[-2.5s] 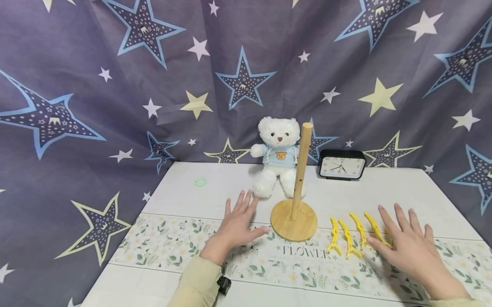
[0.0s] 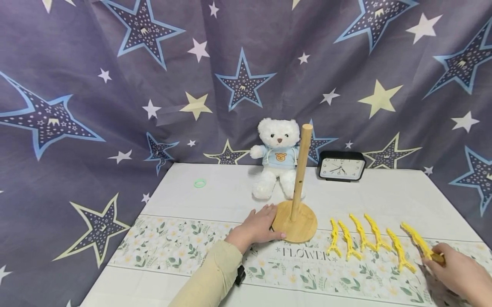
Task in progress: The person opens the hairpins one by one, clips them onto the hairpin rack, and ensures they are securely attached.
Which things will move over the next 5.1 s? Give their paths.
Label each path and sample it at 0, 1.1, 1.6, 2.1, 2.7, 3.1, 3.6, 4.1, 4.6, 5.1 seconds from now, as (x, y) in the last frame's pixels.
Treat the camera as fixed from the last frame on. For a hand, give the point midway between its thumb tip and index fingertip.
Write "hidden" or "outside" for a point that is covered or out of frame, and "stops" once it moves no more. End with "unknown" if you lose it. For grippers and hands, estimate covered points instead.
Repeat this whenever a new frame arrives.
yellow hair clip: (421, 241) (375, 210) (354, 203) (337, 203) (322, 205) (316, 205) (307, 201) (300, 202) (298, 206) (298, 206)
right hand: (427, 259) (384, 216) (363, 207) (347, 208) (333, 209) (325, 207) (315, 204) (309, 204) (308, 204) (328, 212)

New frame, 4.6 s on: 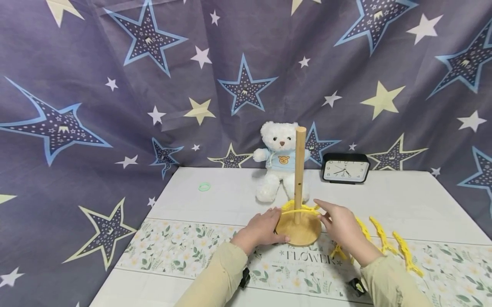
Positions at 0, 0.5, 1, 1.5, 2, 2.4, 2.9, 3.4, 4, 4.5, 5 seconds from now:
yellow hair clip: (406, 252) (406, 252) (406, 252) (406, 252) (405, 252) (406, 247) (397, 223) (370, 209) (349, 205) (335, 202) (319, 199)
right hand: (311, 207) (331, 214) (365, 229) (392, 248) (401, 273) (403, 267) (398, 236) (380, 219) (359, 210) (344, 206) (328, 202)

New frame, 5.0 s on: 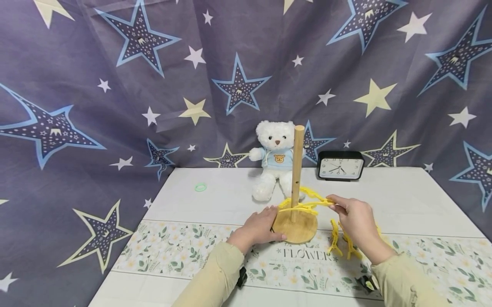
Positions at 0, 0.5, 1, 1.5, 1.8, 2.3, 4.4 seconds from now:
yellow hair clip: (314, 197) (304, 198) (299, 200) stops
right hand: (323, 200) (310, 200) (306, 200) (317, 202) (339, 210) (364, 222) unknown

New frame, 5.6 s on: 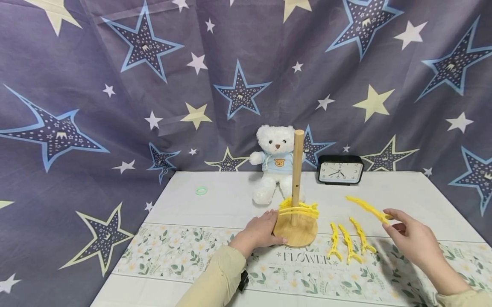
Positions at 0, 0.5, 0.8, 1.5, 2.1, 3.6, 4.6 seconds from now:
yellow hair clip: (369, 209) (358, 205) (353, 202) (330, 202) (312, 198) (299, 202) (299, 202)
right hand: (376, 216) (368, 210) (363, 208) (340, 206) (319, 200) (327, 202) (360, 226)

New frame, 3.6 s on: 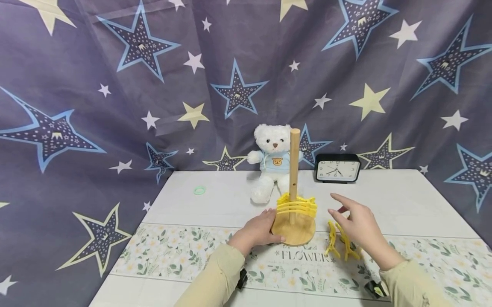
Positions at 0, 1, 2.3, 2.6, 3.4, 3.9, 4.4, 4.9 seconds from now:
yellow hair clip: (358, 233) (358, 233) (358, 232) (358, 230) (353, 213) (347, 200) (341, 193) (327, 193)
right hand: (324, 200) (357, 224) (353, 245) (354, 243) (352, 217) (354, 207) (350, 201) (337, 196)

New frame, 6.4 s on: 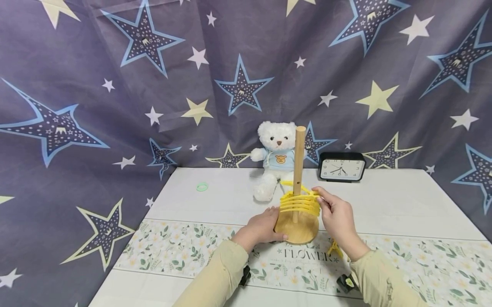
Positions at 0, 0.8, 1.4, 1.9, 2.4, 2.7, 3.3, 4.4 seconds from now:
yellow hair clip: (349, 240) (349, 240) (349, 240) (349, 240) (349, 240) (349, 239) (349, 240) (349, 219)
right hand: (310, 192) (336, 197) (359, 214) (355, 230) (345, 254) (345, 256) (344, 256) (352, 225)

